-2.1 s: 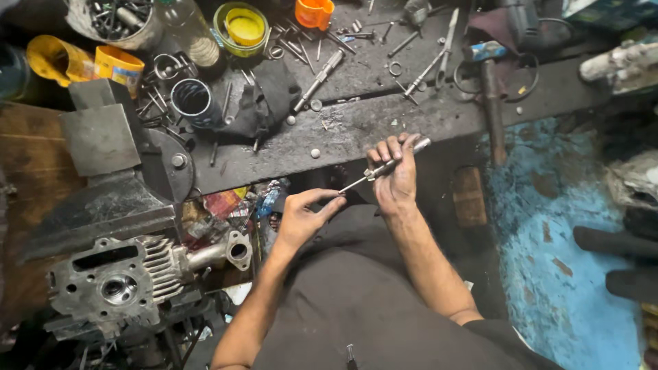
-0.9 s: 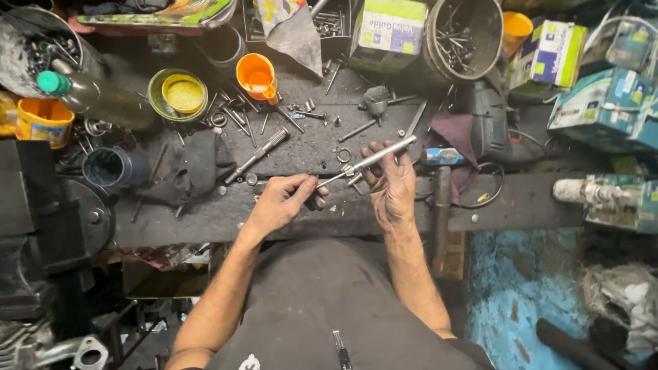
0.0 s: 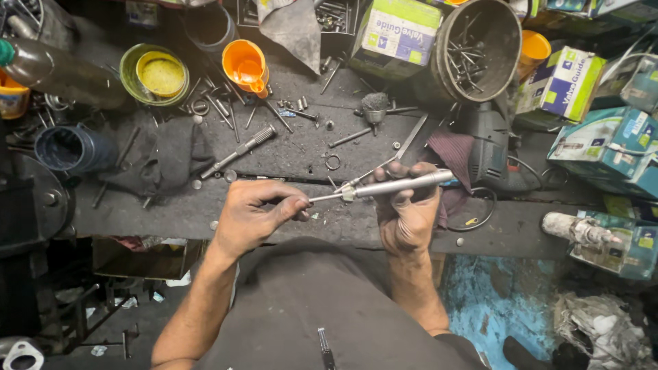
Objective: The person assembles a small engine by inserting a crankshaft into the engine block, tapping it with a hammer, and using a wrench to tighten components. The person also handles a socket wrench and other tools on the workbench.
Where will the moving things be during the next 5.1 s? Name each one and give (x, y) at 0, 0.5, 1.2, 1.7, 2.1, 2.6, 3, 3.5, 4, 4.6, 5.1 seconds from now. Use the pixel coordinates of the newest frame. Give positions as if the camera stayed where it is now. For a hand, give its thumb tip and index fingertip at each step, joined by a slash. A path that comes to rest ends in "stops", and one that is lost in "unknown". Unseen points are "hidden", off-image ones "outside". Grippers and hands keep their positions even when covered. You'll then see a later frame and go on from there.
silver cutter handle with thin pilot stem: (393, 186) (388, 188) (391, 195) (377, 195) (295, 168) (159, 120) (171, 129) (167, 135) (166, 120) (158, 119) (158, 122)
toothed valve seat cutter head: (347, 193) (343, 197) (343, 204) (335, 215) (249, 180) (174, 149) (180, 158) (176, 163) hidden hidden hidden
thin steel crossbar rod: (231, 88) (231, 88) (231, 88) (231, 88) (231, 88) (231, 88) (231, 88) (231, 88) (231, 88) (230, 100) (229, 111)
light grey cloth with colourful print: (292, 29) (292, 29) (292, 29) (292, 29) (292, 29) outside outside (615, 58) outside stops
left hand: (302, 201)/(303, 198) (298, 214)/(294, 203) (299, 217)/(295, 210) (308, 232)/(309, 198) (281, 187)/(289, 171) (153, 112)/(171, 118) (167, 118)/(183, 126) (161, 119)/(179, 126) (168, 119)/(182, 120) (164, 117)/(177, 119) (163, 119)/(176, 118)
right hand: (403, 195)/(415, 171) (393, 194)/(426, 142) (402, 200)/(428, 149) (371, 200)/(380, 170) (317, 179)/(315, 154) (285, 15)/outside outside (641, 58)/outside (369, 138)/(367, 106) (250, 92)/(250, 91) (276, 122)/(284, 134)

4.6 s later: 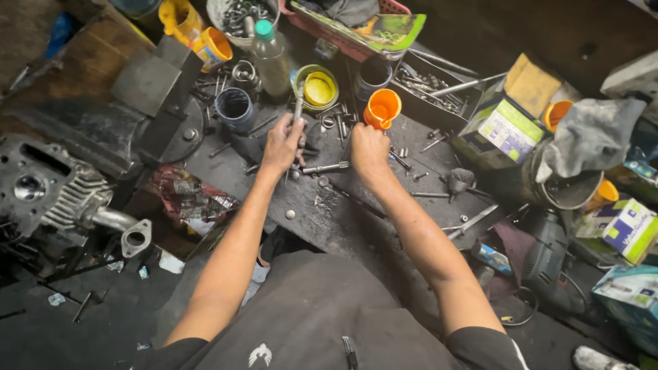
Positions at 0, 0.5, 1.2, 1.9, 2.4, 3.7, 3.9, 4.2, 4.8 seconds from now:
silver cutter handle with thin pilot stem: (296, 119) (294, 121) (348, 189) (324, 197) (308, 222) (273, 258) (267, 298) (285, 284) (304, 276)
thin steel crossbar rod: (360, 126) (362, 134) (373, 197) (346, 208) (292, 208) (169, 308) (183, 322) (221, 309) (330, 316)
dark grey rag: (265, 144) (265, 144) (265, 144) (265, 144) (265, 144) (299, 292) (293, 326) (310, 302) (334, 299)
left hand: (303, 120)/(307, 125) (300, 120)/(305, 124) (351, 175)/(357, 170) (322, 181)/(331, 180) (298, 217)/(309, 219) (227, 291)/(240, 294) (225, 344)/(262, 333) (269, 302)/(296, 289) (319, 313)/(333, 303)
right hand: (362, 131)/(361, 131) (386, 158)/(385, 170) (380, 228)/(370, 222) (359, 237)/(354, 232) (318, 234)/(312, 232) (310, 286)/(312, 258) (288, 299)/(289, 275) (296, 276)/(304, 264) (317, 321)/(319, 298)

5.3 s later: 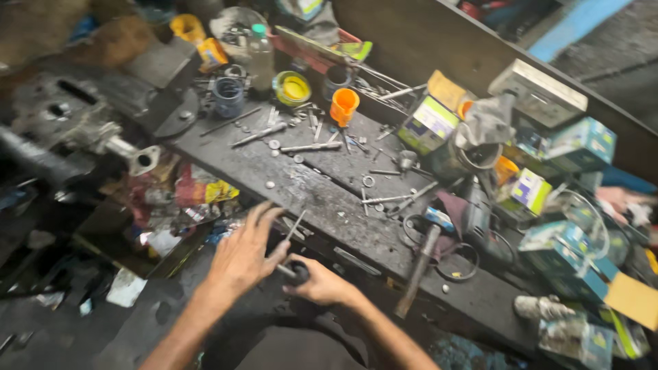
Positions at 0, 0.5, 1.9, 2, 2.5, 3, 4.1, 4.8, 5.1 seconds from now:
silver cutter handle with thin pilot stem: (293, 231) hidden (251, 210) (259, 209) (294, 192) (294, 189) (312, 190) (330, 185) (332, 195)
toothed valve seat cutter head: hidden hidden (278, 226) (283, 225) (311, 210) (306, 215) (331, 208) (371, 194) (416, 116)
thin steel crossbar rod: (287, 270) hidden (225, 191) (235, 188) (279, 165) (287, 156) (294, 163) (305, 164) (322, 168)
dark grey rag: (297, 273) (285, 256) (301, 157) stops
left hand: (288, 243)/(283, 219) (283, 233)/(279, 228) (241, 183)/(249, 199) (250, 180)/(257, 197) (293, 162)/(295, 179) (299, 155)/(301, 169) (306, 159)/(311, 170) (316, 161)/(317, 177) (329, 168)/(323, 180)
right hand: (286, 292)/(281, 269) (283, 252)/(277, 236) (279, 229)/(281, 216) (285, 235)/(287, 217) (296, 218)/(318, 201) (301, 220)/(311, 213) (327, 213)/(336, 202) (359, 195)/(364, 194) (407, 112)/(420, 103)

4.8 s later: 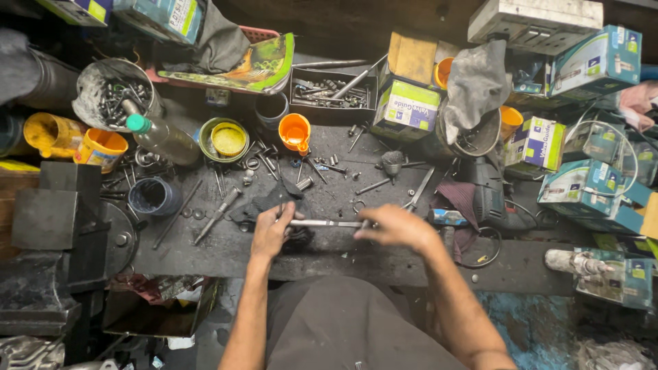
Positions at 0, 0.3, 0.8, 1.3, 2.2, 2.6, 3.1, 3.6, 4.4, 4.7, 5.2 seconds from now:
silver cutter handle with thin pilot stem: (319, 223) (325, 229) (321, 239) (323, 240) (325, 244) (328, 244) (328, 245) (328, 245) (267, 279) (265, 344) outside
toothed valve seat cutter head: (367, 224) (387, 122) hidden hidden hidden hidden hidden hidden hidden hidden hidden
thin steel crossbar rod: (281, 213) (301, 202) (306, 214) (307, 213) (306, 220) (308, 233) (315, 244) (308, 233) (227, 296) (229, 365) outside
left hand: (291, 205)/(300, 218) (308, 202)/(308, 211) (313, 216)/(310, 223) (313, 214)/(311, 221) (313, 218)/(304, 228) (316, 228)/(303, 237) (312, 245)/(307, 242) (316, 227)/(305, 236) (228, 281)/(246, 281) (227, 347)/(245, 344) outside
right hand: (356, 234)/(359, 223) (374, 122)/(386, 100) (304, 170)/(297, 159) (310, 167)/(302, 156) (385, 88)/(389, 68) (373, 120)/(393, 86) (390, 125)/(397, 100) (378, 123)/(386, 93) (318, 261)/(324, 259) (306, 310)/(303, 306) (218, 365)/(232, 359)

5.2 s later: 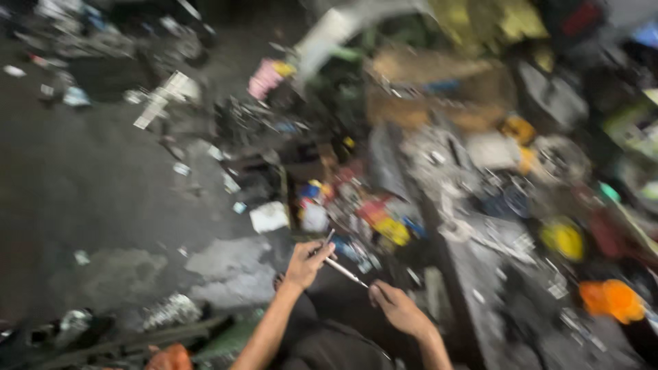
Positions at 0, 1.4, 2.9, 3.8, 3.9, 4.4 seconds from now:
silver cutter handle with thin pilot stem: (343, 270) hidden outside outside outside outside
thin steel crossbar rod: (322, 246) hidden outside outside outside outside
left hand: (330, 246)/(331, 258) outside outside outside outside outside
right hand: (373, 290)/(374, 299) (4, 111)/(21, 117) outside outside outside outside

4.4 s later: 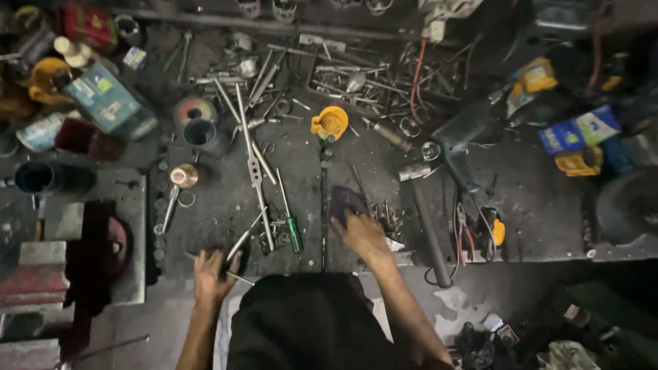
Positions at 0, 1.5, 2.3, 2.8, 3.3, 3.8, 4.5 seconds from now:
silver cutter handle with thin pilot stem: (240, 244) (230, 229) (235, 228) (238, 239) (242, 237) (242, 238) (240, 244)
small round metal cutter: hidden hidden (339, 64) (359, 160) (339, 207) (335, 204) (334, 224)
left hand: (237, 256)/(227, 258) (231, 243)/(222, 253) (233, 243)/(223, 256) (235, 249)/(226, 260) (238, 250)/(228, 250) (240, 248)/(229, 249) (243, 254)/(225, 248)
right hand: (334, 221)/(347, 212) (343, 75)/(340, 67) (337, 78)/(336, 66) (367, 166)/(359, 151) (332, 210)/(334, 203) (328, 199)/(337, 196) (328, 223)/(331, 214)

